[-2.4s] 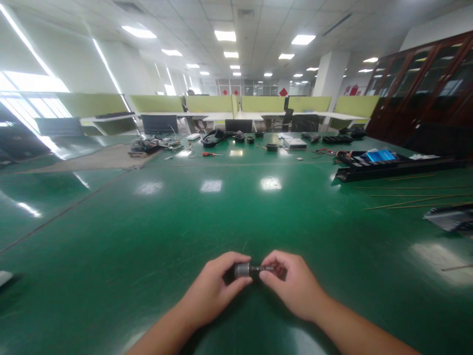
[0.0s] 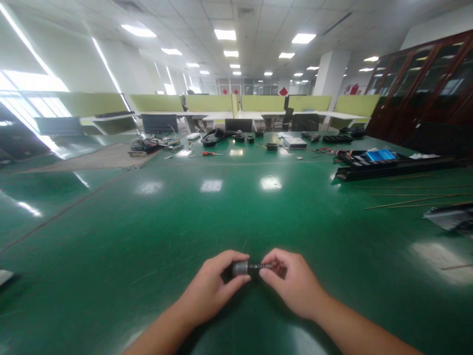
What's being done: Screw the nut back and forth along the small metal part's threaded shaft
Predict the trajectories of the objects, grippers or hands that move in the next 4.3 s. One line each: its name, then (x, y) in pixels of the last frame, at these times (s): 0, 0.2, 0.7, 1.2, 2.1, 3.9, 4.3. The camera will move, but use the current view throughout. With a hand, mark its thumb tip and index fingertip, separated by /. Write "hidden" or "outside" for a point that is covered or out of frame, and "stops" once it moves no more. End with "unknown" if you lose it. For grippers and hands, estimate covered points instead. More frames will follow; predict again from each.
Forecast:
right hand: (263, 272)/(261, 271) (263, 272)/(262, 272) (264, 271)/(262, 272) (263, 271)/(262, 272) (264, 268)/(265, 269) (264, 257)/(270, 285) (250, 299)/(255, 299)

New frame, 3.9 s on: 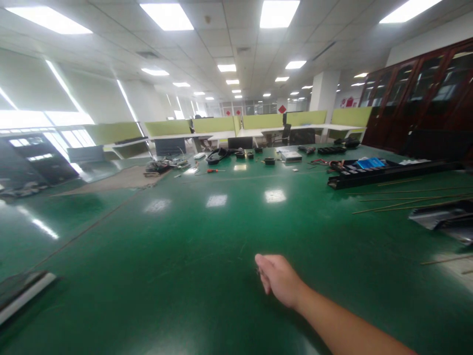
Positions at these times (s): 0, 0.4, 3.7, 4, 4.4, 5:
small metal rotor with shaft: hidden hidden (143, 273) (240, 255) (246, 269) (249, 277)
right hand: (255, 254)/(261, 279) (241, 285)/(248, 290) (245, 281)/(245, 283) (261, 273)/(255, 252) (261, 281)/(254, 260) (257, 282)/(251, 278)

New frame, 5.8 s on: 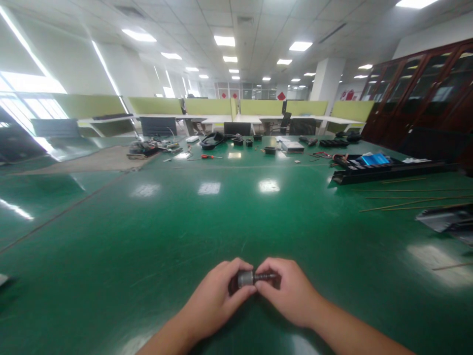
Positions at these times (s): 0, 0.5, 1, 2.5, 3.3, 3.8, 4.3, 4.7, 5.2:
small metal rotor with shaft: (253, 278) (252, 278) (251, 277) (249, 275) (248, 275) (247, 273) stops
left hand: (253, 289)/(254, 276) (252, 287)/(253, 275) (251, 285)/(251, 274) (249, 283)/(249, 274) (249, 281)/(249, 273) stops

